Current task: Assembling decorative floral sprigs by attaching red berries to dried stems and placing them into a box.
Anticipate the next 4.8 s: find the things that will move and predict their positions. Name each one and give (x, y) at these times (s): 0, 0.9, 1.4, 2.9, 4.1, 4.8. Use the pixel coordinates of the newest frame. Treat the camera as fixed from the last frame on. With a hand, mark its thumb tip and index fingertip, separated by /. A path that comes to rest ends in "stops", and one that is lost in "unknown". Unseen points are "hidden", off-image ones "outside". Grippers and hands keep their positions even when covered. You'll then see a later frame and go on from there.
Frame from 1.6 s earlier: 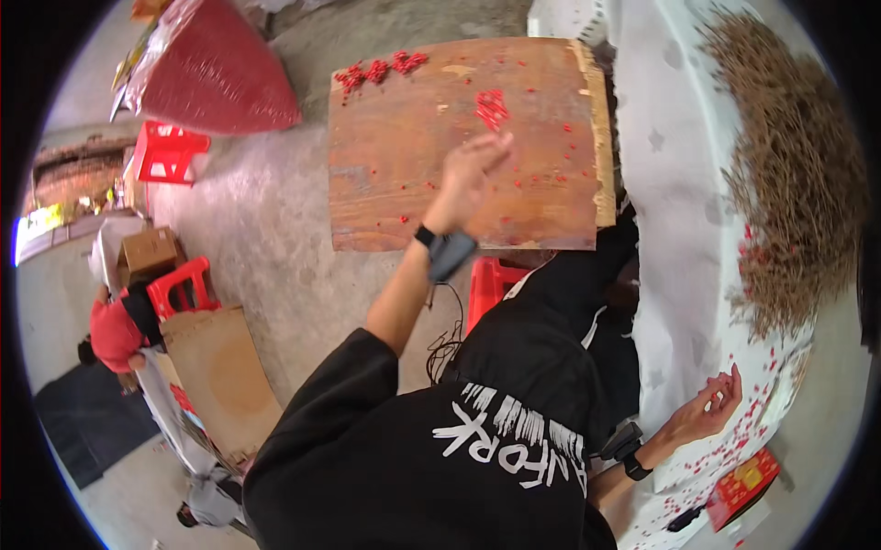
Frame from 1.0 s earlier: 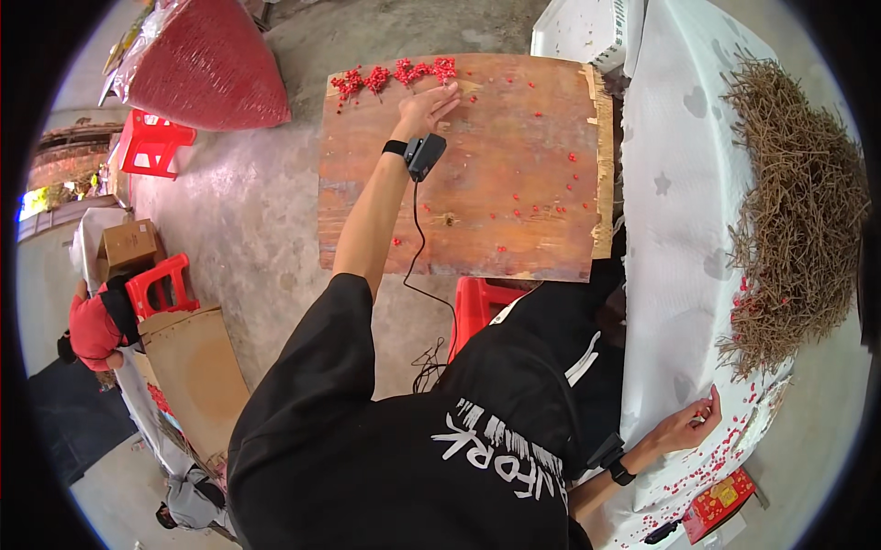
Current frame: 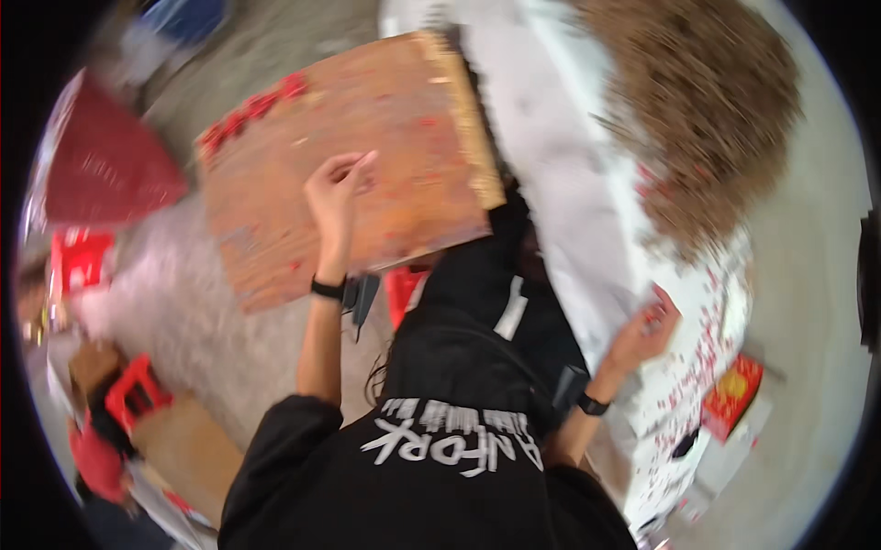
branched dried stem: hidden (707, 174) (714, 301) (690, 317) (716, 355) (685, 357)
left hand: (374, 156)/(365, 158) (695, 180)/(700, 168) (714, 299)/(714, 293) (714, 252)/(710, 243) (701, 274)/(707, 272) (676, 287)/(675, 286)
right hand: (658, 307)/(660, 289) (654, 308)/(658, 293) (698, 320)/(704, 308) (704, 329)/(710, 309) (716, 378)/(715, 371) (694, 380)/(692, 376)

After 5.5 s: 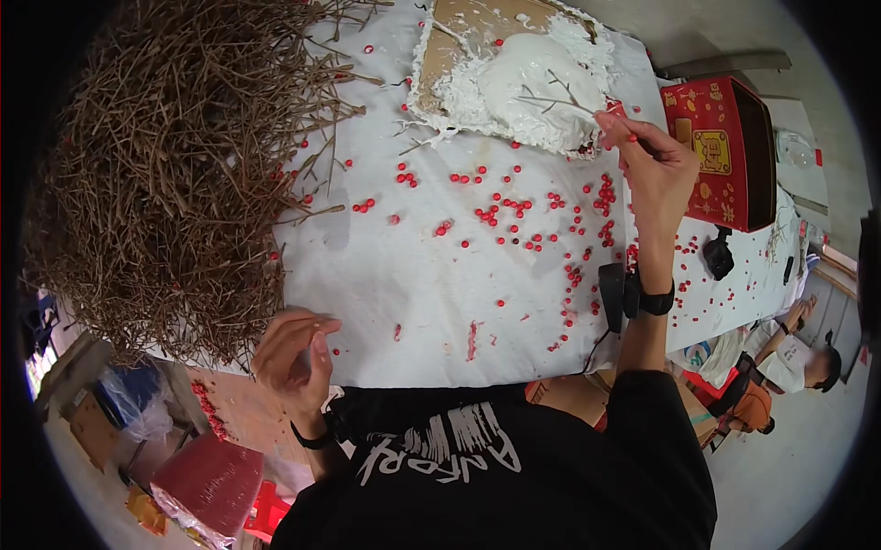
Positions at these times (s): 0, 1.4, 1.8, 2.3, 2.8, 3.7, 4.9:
branched dried stem: (562, 99) (586, 84) (577, 105) (569, 103) (573, 105) (590, 81) (583, 89)
right hand: (613, 121)/(610, 113) (643, 94)/(637, 101) (626, 106)/(627, 120) (609, 104)/(615, 118) (616, 110)/(617, 123) (655, 107)/(633, 89) (648, 109)/(639, 103)

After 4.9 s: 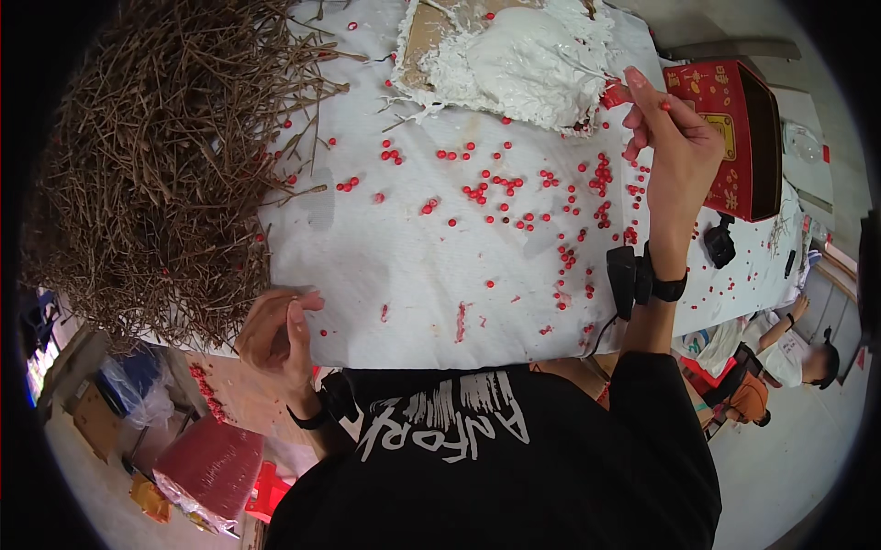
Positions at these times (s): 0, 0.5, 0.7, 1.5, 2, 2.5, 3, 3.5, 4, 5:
branched dried stem: (584, 65) (592, 3) (587, 9) (590, 5) (618, 19) (682, 169) (498, 336) (372, 423) (504, 488) (663, 465)
left hand: (297, 300)/(308, 299) (298, 303)/(307, 302) (295, 302)/(306, 305) (292, 299)/(303, 294) (293, 298)/(303, 294) (451, 325)/(457, 289) (529, 394)/(549, 353) (376, 448)/(389, 438) (459, 488)/(475, 483) (643, 478)/(647, 473)
right hand: (653, 88)/(643, 82) outside/(639, 10) (627, 1)/(637, 19) (639, 13)/(627, 5) (678, 33)/(678, 31) (710, 261)/(695, 226) (567, 384)/(546, 373) (428, 445)/(413, 413) (483, 503)/(508, 490) (659, 467)/(665, 458)

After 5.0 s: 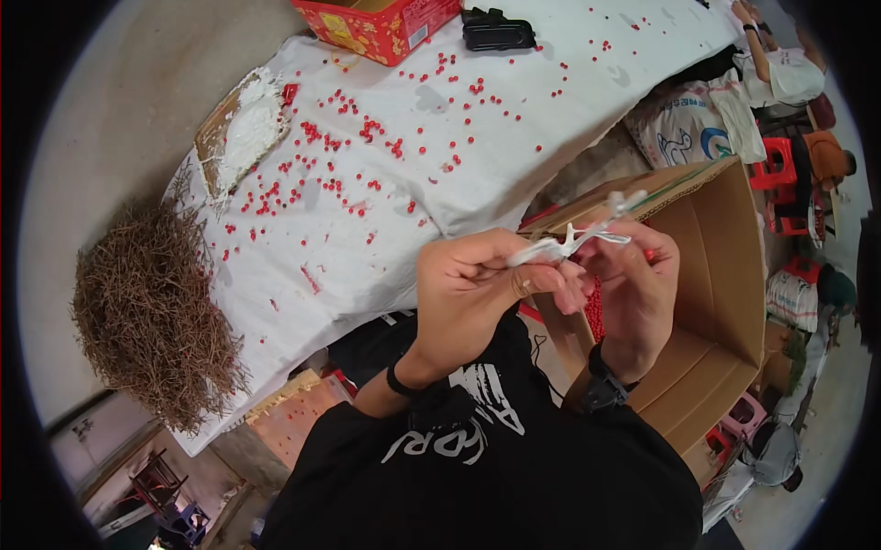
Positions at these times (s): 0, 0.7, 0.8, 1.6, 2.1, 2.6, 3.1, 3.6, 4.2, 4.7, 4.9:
branched dried stem: (578, 236) (653, 295) (644, 297) (642, 274) (620, 278) (627, 280) (616, 260) (622, 252) stops
small pale pink bowl: hidden hidden hidden (625, 310) (685, 289) (668, 297) (653, 304) (675, 270) (684, 274) (692, 278) (680, 261)
left hand: (553, 279)/(566, 270) (612, 299)/(622, 291) (612, 305)/(618, 300) (621, 291)/(622, 290) (605, 282)/(599, 278) (605, 280)/(601, 273) (596, 268)/(592, 263) (598, 268)/(593, 262) (619, 272)/(611, 268) (610, 269)/(599, 267) (609, 266)/(600, 263)
right hand: (601, 248)/(594, 229) (652, 305)/(664, 307) (643, 293)/(644, 294) (639, 295)/(641, 278) (688, 305)/(707, 279) (619, 279)/(625, 261) (657, 300)/(659, 277) (687, 278)/(700, 255) (607, 301)/(608, 286) (696, 296)/(713, 266) (685, 276)/(701, 250)

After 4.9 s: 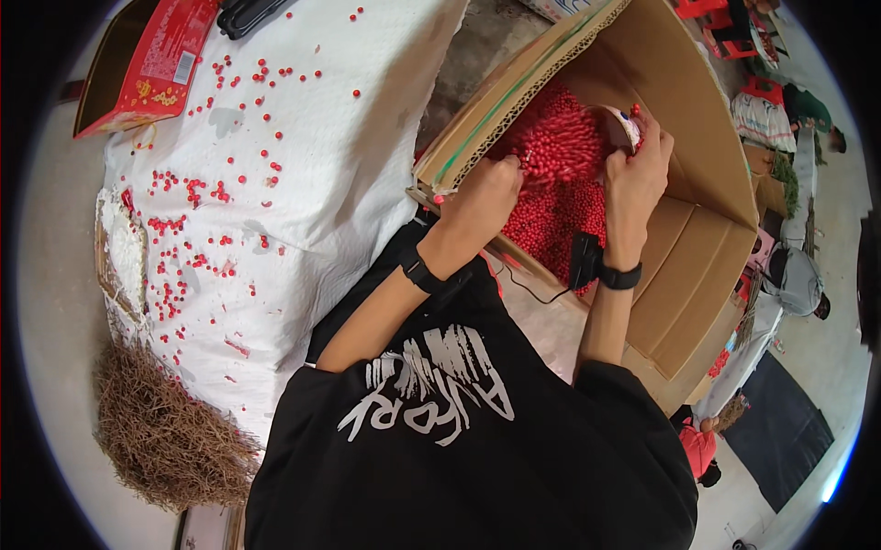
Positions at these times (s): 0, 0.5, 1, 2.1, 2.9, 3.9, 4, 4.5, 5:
small pale pink bowl: (617, 133) (620, 150) (623, 166) hidden (580, 156) (621, 150) (613, 147) (625, 152) (640, 160)
left hand: (526, 173)/(514, 171) (535, 174)/(524, 167) (518, 169)/(510, 165) (525, 166)/(512, 163) (537, 168)/(523, 159) stops
right hand: (630, 151)/(640, 113) (548, 178)/(546, 159) (634, 183)/(628, 138) (570, 197)/(557, 180) (594, 149)/(589, 126) (640, 164)/(647, 138) (632, 152)/(635, 133) (555, 180)/(551, 162) (652, 175)/(655, 138)

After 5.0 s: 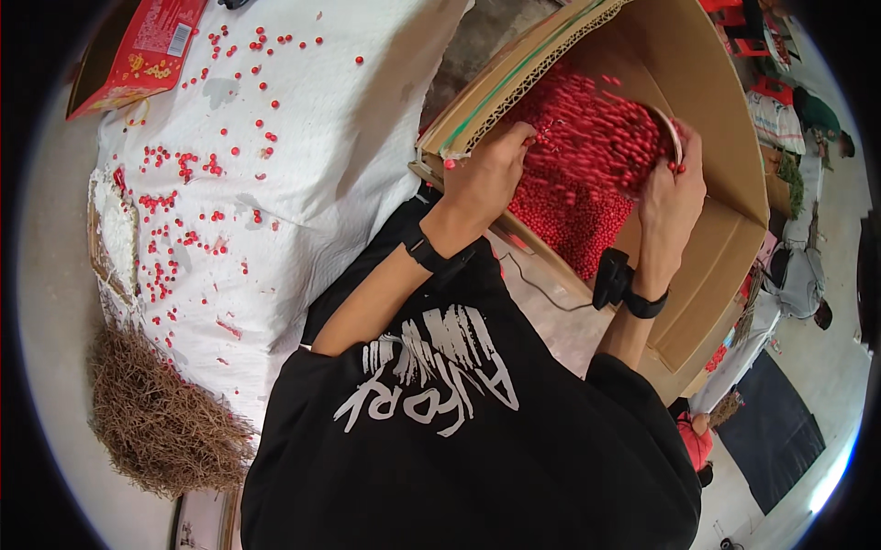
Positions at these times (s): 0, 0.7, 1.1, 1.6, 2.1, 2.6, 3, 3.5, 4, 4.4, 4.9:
branched dried stem: (553, 129) (561, 123) (556, 119) (558, 118) (561, 115) (560, 121) (565, 123) (560, 130) (558, 132) (588, 151) (610, 145)
small pale pink bowl: (652, 143) (629, 157) (618, 163) (623, 125) (639, 123) (661, 120) (588, 130) (607, 165) (610, 137) (594, 163) hidden
left hand: (530, 148)/(532, 136) (540, 143)/(534, 134) (537, 137)/(532, 127) (528, 132)/(527, 124) (523, 131)/(525, 119) (525, 128)/(526, 120) (533, 135)/(530, 125) (534, 142)/(527, 127) (532, 143)/(524, 113) (547, 145)/(544, 126) (572, 171)/(568, 158)
right hand: (665, 159)/(668, 122) (564, 154)/(559, 136) (623, 157)/(612, 131) (648, 135)/(654, 112) (573, 168)/(564, 150) (674, 149)/(681, 107) (593, 132)/(587, 116) (616, 168)/(603, 139) (629, 141)/(635, 123) (591, 162)/(588, 147) (614, 162)/(614, 159)

